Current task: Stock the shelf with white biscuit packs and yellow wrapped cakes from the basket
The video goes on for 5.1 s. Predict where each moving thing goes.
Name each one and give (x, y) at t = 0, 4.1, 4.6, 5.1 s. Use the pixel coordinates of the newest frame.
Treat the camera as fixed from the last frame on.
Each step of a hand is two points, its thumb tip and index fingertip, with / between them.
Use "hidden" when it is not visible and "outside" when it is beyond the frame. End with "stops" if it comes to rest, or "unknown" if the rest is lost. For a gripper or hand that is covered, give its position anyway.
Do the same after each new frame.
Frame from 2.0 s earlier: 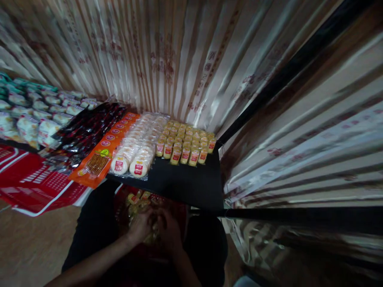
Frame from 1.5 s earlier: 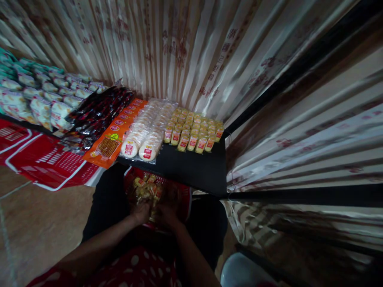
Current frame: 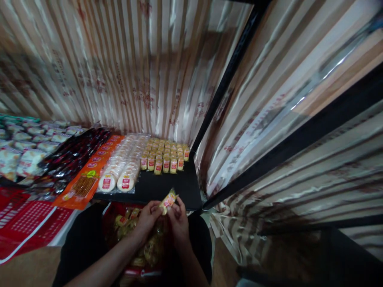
yellow wrapped cake with red label: (168, 202) (180, 162) stops
left hand: (165, 208)/(163, 206) (128, 227)/(132, 224) unknown
right hand: (170, 207)/(175, 197) (139, 231)/(133, 229) (148, 226)/(145, 221) (147, 219)/(147, 212)

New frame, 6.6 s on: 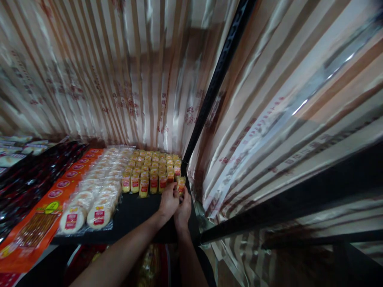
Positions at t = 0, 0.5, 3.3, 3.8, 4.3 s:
yellow wrapped cake with red label: (181, 186) (179, 178) stops
left hand: (176, 191)/(179, 184) (177, 188)/(179, 180) (100, 258)/(104, 254) (95, 260)/(98, 258) (98, 276)/(92, 276)
right hand: (178, 195)/(183, 187) (179, 186)/(182, 179) (116, 276)/(111, 272) outside (108, 276)/(105, 273)

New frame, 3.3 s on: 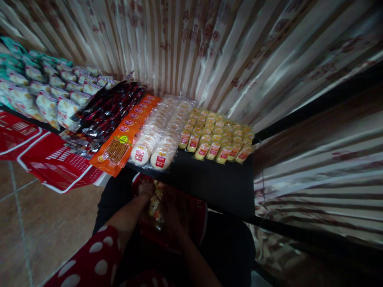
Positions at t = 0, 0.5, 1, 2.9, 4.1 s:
yellow wrapped cake with red label: hidden hidden (159, 206) (239, 162) (235, 157)
left hand: (152, 187)/(153, 186) (150, 188)/(150, 187) (157, 202)/(151, 198) (235, 170)/(234, 165) unknown
right hand: (164, 205)/(160, 200) (157, 211)/(151, 206) (163, 205)/(159, 201) (236, 170)/(245, 162) (245, 189)/(243, 179)

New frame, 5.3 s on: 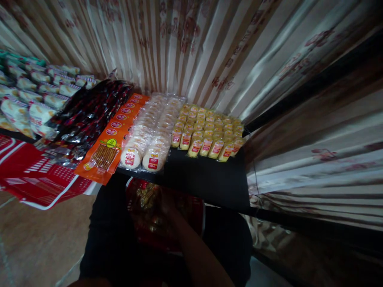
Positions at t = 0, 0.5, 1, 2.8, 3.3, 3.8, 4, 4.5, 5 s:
yellow wrapped cake with red label: hidden hidden (159, 202) (247, 154) (238, 155) (240, 154) (239, 151) (236, 150) (236, 148)

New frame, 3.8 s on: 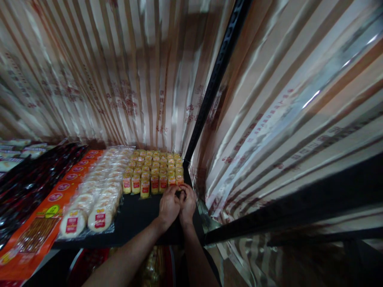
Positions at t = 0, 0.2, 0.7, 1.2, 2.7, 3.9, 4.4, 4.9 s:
left hand: (174, 196)/(180, 188) (180, 195)/(184, 187) (174, 201)/(181, 190) (174, 199)/(180, 187) (171, 197)/(177, 187) (154, 161)/(154, 156) (158, 163)/(158, 157) (160, 158)/(159, 154)
right hand: (184, 194)/(180, 187) (184, 194)/(183, 184) (186, 179)/(187, 173) (184, 175)/(184, 170) unknown

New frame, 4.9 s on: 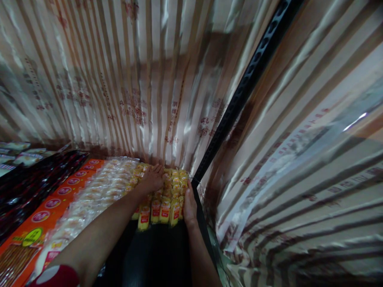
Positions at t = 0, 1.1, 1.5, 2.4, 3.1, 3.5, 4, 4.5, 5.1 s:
left hand: (166, 176)/(165, 170) (190, 178)/(188, 174) (190, 179)/(188, 174) (153, 171)/(151, 167) (152, 178)/(147, 169) (154, 180)/(152, 171) (161, 185)/(158, 176) (161, 178)/(158, 170) (171, 185)/(167, 176)

